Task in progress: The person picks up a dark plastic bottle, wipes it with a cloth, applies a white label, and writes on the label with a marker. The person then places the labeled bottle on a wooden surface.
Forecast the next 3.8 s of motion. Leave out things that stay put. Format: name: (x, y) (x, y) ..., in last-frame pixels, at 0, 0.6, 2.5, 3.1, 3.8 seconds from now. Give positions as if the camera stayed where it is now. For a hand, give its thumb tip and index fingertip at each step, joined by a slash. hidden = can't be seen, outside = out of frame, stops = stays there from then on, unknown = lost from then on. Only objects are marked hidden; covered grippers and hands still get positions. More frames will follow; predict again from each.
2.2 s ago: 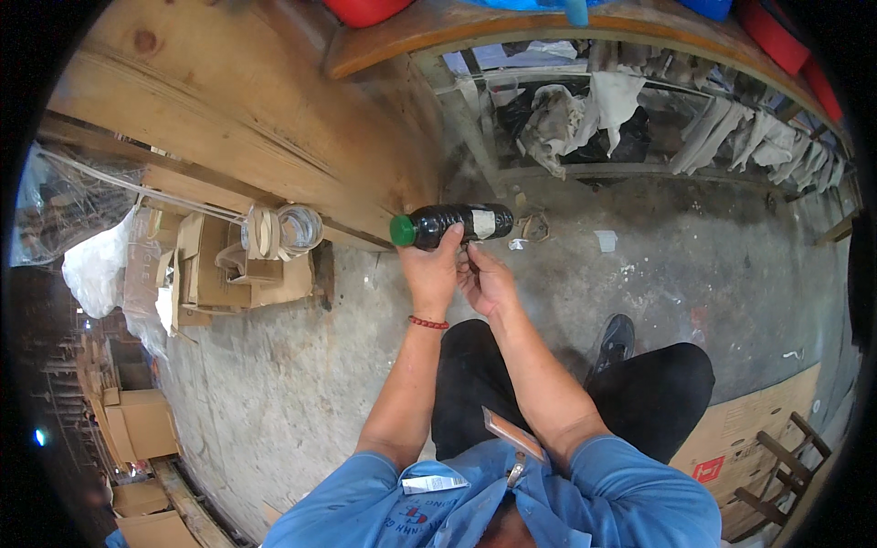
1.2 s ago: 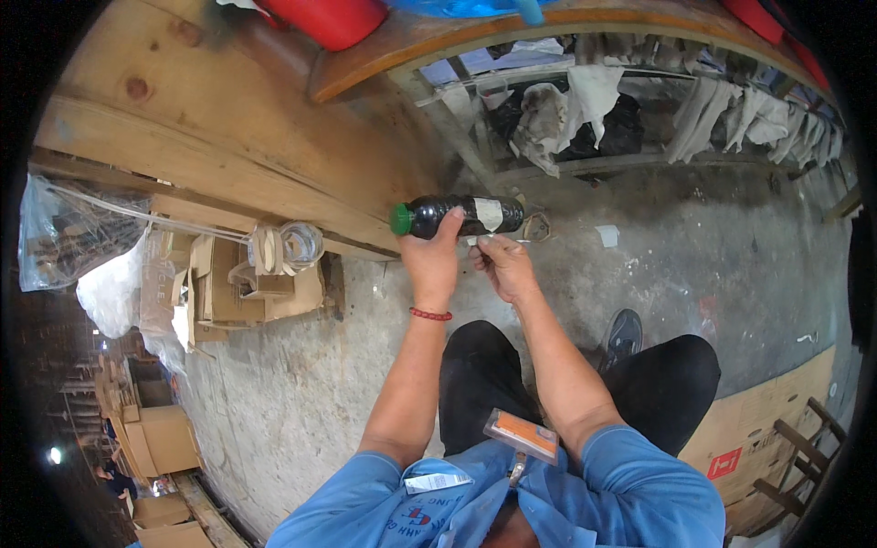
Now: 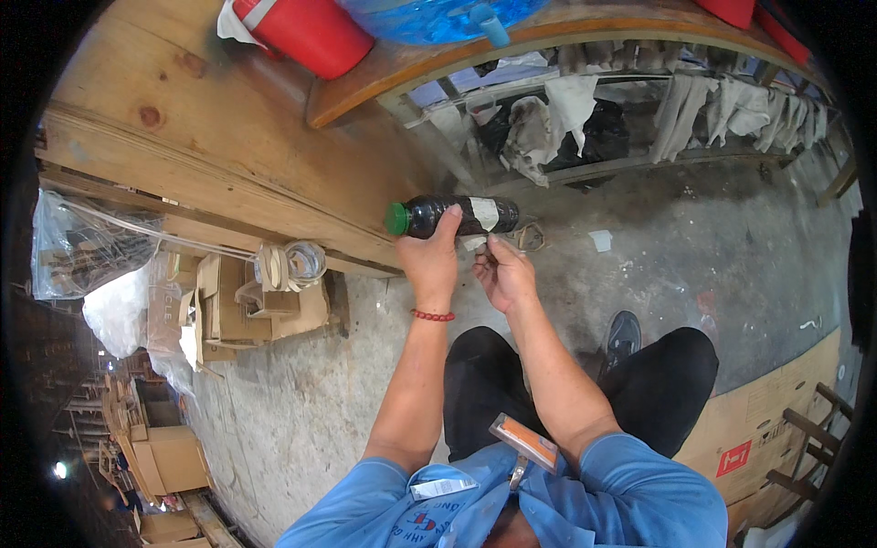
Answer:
dark plastic bottle with green cap: (454, 216) (449, 207) (504, 293) (495, 281) hidden
grey-white wiping cloth: hidden hidden (526, 122) (491, 209) (553, 194)
left hand: (451, 207)/(444, 211) (446, 197)/(435, 199) (513, 310)/(483, 269) (510, 236)/(487, 197) (464, 249)/(510, 214)
right hand: (491, 233)/(483, 237) (482, 229)/(474, 228) (522, 144)/(531, 120) (510, 206)/(508, 196) (549, 203)/(564, 181)

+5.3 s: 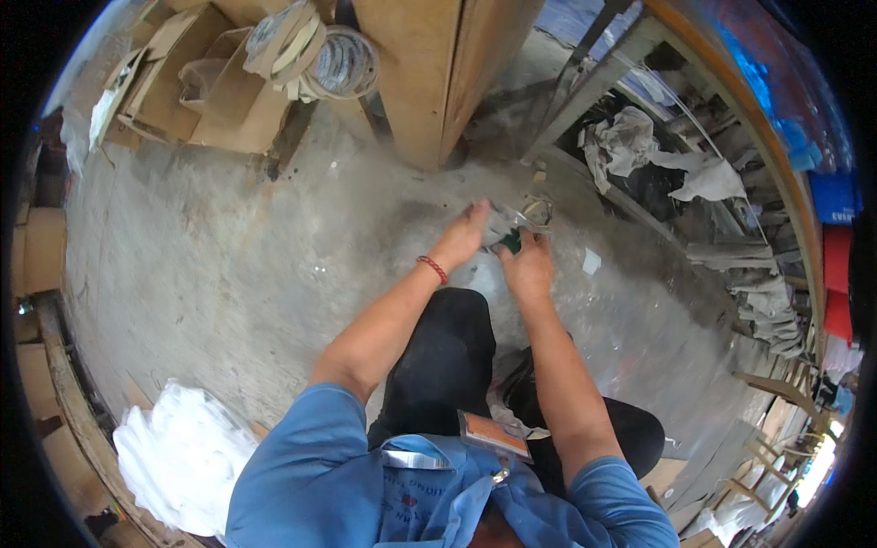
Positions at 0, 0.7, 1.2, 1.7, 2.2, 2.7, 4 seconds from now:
dark plastic bottle with green cap: (507, 238) (503, 242) (496, 243) (525, 236) (502, 241) (543, 262) (718, 314)
worn white tape label: hidden (488, 239) (487, 239) (485, 239) (484, 239) hidden (692, 300)
grey-white wiping cloth: (496, 225) (516, 211) (462, 234) (517, 233) (466, 233) (633, 148) hidden
left hand: (495, 204)/(489, 205) (512, 199)/(507, 194) (451, 215)/(455, 214) (519, 221)/(518, 220) (468, 198)/(464, 202) (632, 154)/(627, 128) (629, 302)/(637, 261)
right hand: (512, 250)/(531, 229) (522, 255)/(526, 226) (525, 257)/(522, 229) (526, 249)/(534, 229) (517, 256)/(535, 237) (528, 268)/(547, 254) (742, 361)/(758, 317)

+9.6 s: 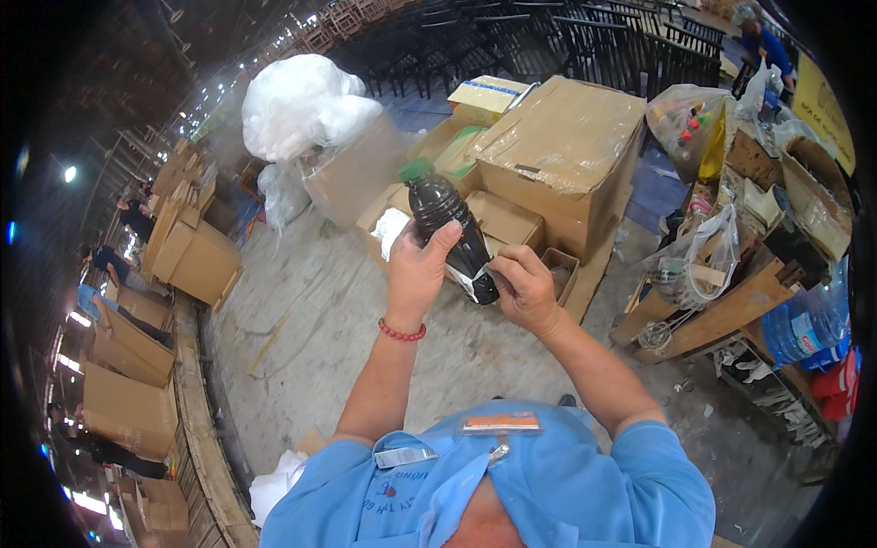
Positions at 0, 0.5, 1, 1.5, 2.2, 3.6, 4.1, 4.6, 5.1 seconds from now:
dark plastic bottle with green cap: (449, 229) (445, 226) (441, 199) (458, 206) (424, 208) (389, 257) (342, 271) (276, 261) (247, 237)
worn white tape label: (466, 281) (459, 276) (463, 251) (460, 263) (491, 200) (569, 304) (482, 285) (338, 211) (293, 154)
left hand: (454, 221)/(452, 217) (448, 212)/(446, 213) (457, 193)/(441, 189) (463, 190)/(450, 197) (428, 215)/(411, 200) (392, 271)/(382, 251) (346, 277)/(335, 264) (281, 263)/(274, 256) (251, 235)/(245, 237)
right hand: (491, 275)/(490, 262) (495, 279)/(480, 263) (484, 279)/(479, 250) (450, 288)/(450, 281) (531, 209)/(526, 197) (600, 302)/(602, 307) (494, 259)/(498, 256) (350, 198)/(352, 197) (299, 148)/(302, 142)

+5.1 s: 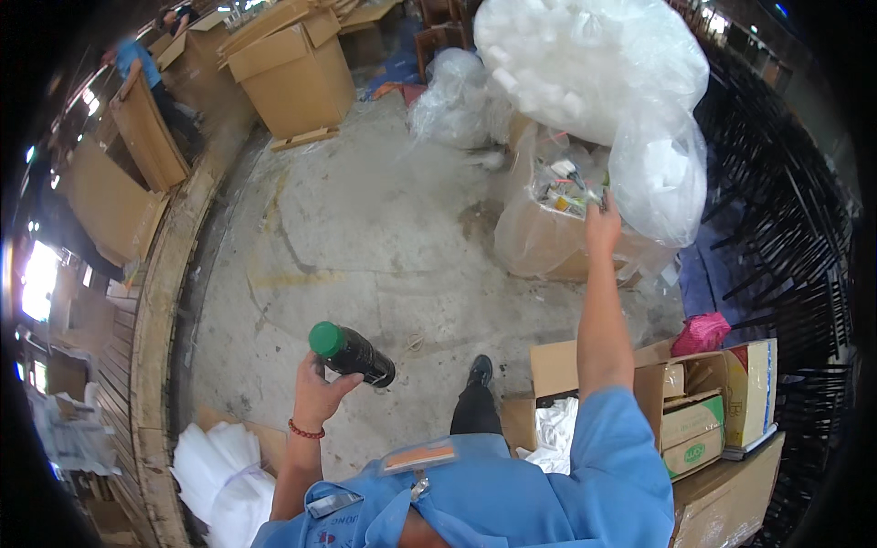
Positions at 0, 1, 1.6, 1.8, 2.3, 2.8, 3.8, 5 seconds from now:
dark plastic bottle with green cap: (352, 355) (579, 443) outside outside hidden hidden hidden hidden
left hand: (365, 369)/(346, 334) (538, 440)/(568, 391) outside outside unknown
right hand: (604, 197)/(615, 186) (538, 444)/(580, 437) outside outside unknown

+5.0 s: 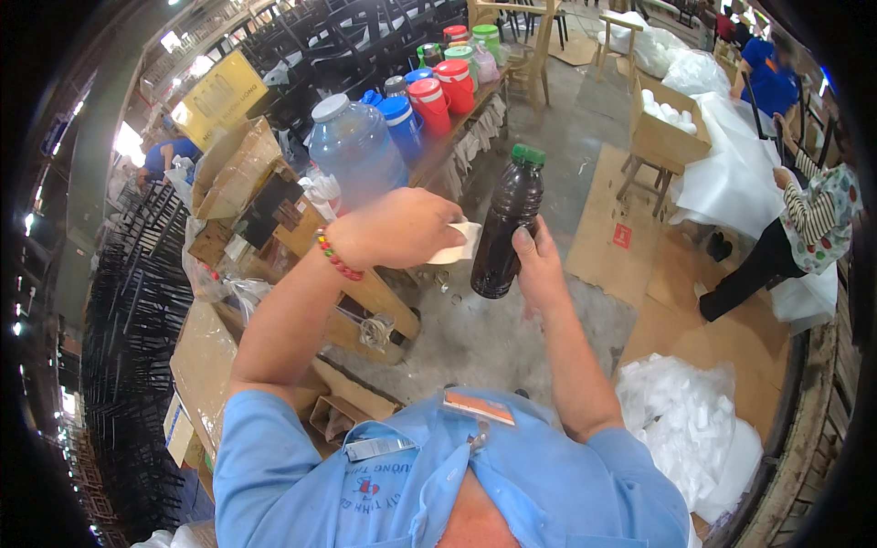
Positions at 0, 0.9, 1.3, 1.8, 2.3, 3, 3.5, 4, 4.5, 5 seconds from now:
dark plastic bottle with green cap: (508, 222) (494, 182) (493, 177) (469, 222) (434, 260) (422, 293) (420, 282) (431, 277) (424, 275) (423, 281)
grey-white wiping cloth: hidden hidden hidden hidden hidden (403, 214) (430, 270) (453, 246) (425, 242) (442, 257)
roll of masking tape: (454, 242) (381, 235) (435, 288) (448, 322) (449, 313) stops
left hand: (457, 238)/(452, 223) (397, 241)/(391, 236) (443, 296)/(442, 294) (458, 324)/(454, 326) (441, 267)/(432, 264) (430, 293)/(422, 293) (436, 279)/(425, 277) (441, 279)/(428, 277) (437, 278)/(419, 271) (432, 284)/(417, 281)
right hand: (517, 227)/(514, 209) (501, 180)/(498, 175) (497, 183)/(496, 176) (476, 225)/(467, 222) (443, 256)/(430, 261) (408, 217)/(405, 207) (433, 270)/(419, 266) (457, 245)/(448, 243) (428, 241)/(420, 231) (453, 258)/(443, 257)

